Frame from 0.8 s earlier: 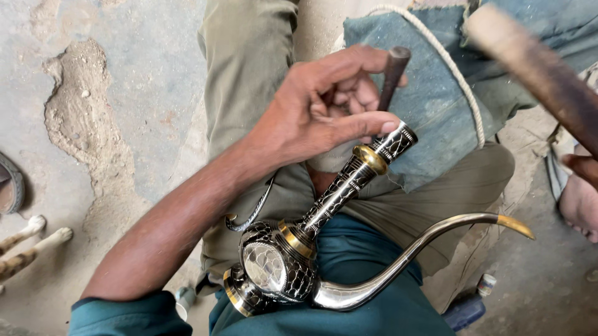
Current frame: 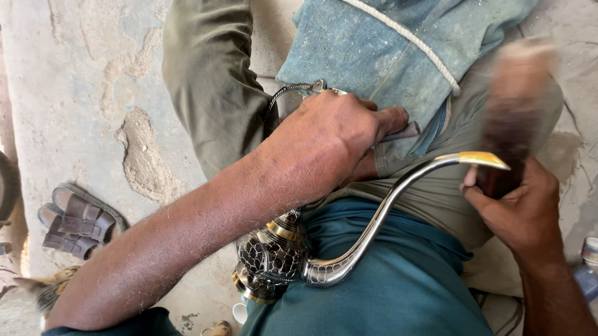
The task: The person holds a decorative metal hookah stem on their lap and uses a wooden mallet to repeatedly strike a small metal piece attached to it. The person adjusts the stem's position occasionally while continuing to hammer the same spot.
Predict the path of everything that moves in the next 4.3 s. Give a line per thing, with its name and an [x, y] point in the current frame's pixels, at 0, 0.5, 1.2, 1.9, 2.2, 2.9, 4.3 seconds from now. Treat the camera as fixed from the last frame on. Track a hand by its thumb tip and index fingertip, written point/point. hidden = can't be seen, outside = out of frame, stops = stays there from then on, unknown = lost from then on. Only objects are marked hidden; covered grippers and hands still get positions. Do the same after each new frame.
wooden mallet stick: [512, 117] [479, 109] [545, 118] [535, 88] [494, 93] [569, 62] [585, 107]
small metal chisel: [397, 133] [394, 127] [391, 125] [387, 121] [382, 119] [374, 121] [366, 111]
left hand: [378, 162]/[406, 118] [376, 156]/[395, 113] [372, 159]/[400, 110] [369, 154]/[394, 106] [365, 144]/[387, 108] [363, 149]/[378, 105] [362, 142]/[376, 97]
right hand: [466, 181]/[474, 164] [474, 165]/[486, 152] [474, 156]/[486, 134] [489, 156]/[503, 131] [490, 156]/[505, 132] [487, 143]/[500, 121] [529, 134]/[542, 116]

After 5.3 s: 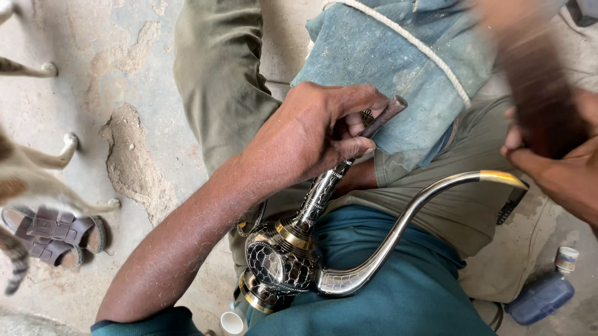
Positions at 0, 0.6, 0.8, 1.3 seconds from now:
wooden mallet stick: [533, 75] [570, 83] [569, 80] [556, 73]
right hand: [513, 151]/[517, 124] [524, 147]/[527, 137] [530, 152]/[533, 142] [533, 148]/[534, 133]

